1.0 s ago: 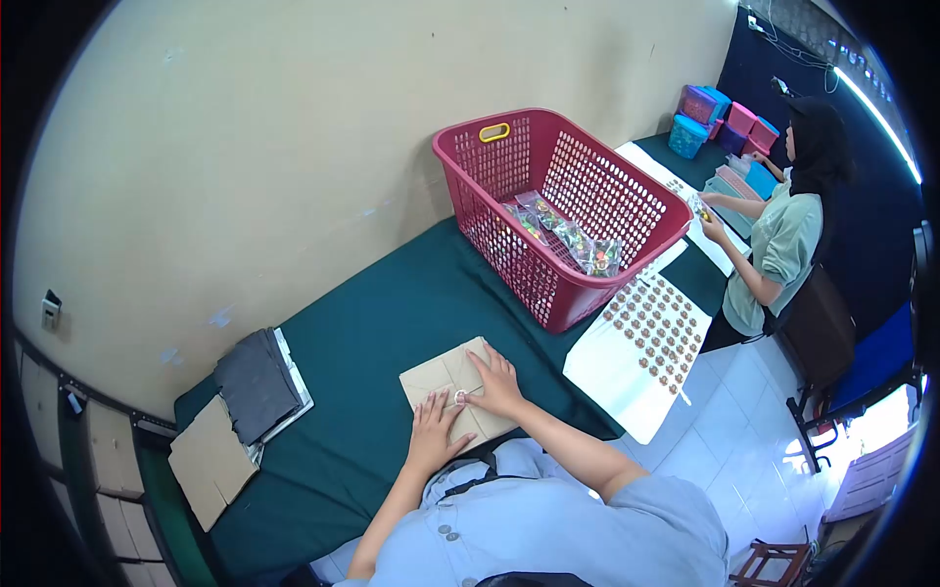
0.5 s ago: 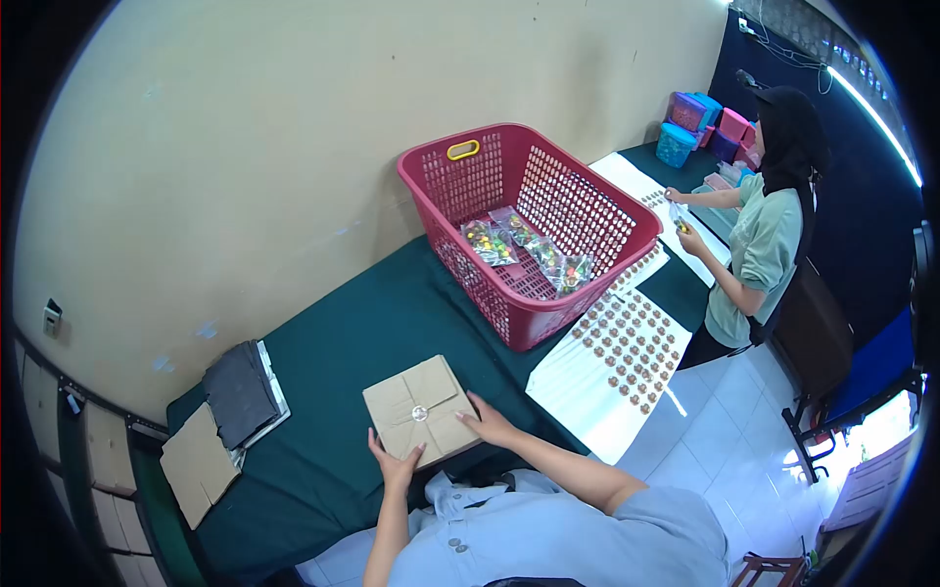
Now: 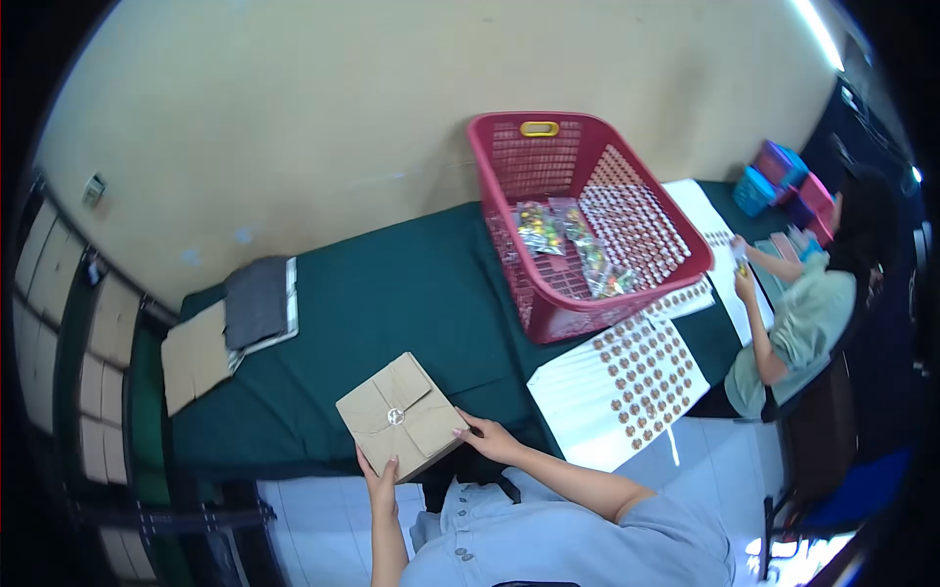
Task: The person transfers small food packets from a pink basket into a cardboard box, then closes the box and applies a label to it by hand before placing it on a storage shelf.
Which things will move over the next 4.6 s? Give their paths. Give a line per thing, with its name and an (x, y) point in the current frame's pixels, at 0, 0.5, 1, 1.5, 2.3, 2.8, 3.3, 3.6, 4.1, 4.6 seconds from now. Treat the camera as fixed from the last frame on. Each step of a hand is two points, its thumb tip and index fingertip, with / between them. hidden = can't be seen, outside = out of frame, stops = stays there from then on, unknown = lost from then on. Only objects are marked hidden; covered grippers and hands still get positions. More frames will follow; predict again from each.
square cardboard box with round sticker: (399, 418) (307, 506) outside outside hidden hidden hidden hidden hidden hidden
left hand: (396, 460)/(361, 443) (330, 554)/(292, 548) outside unknown
right hand: (456, 433)/(458, 409) (378, 496)/(364, 468) outside/(301, 586) outside unknown

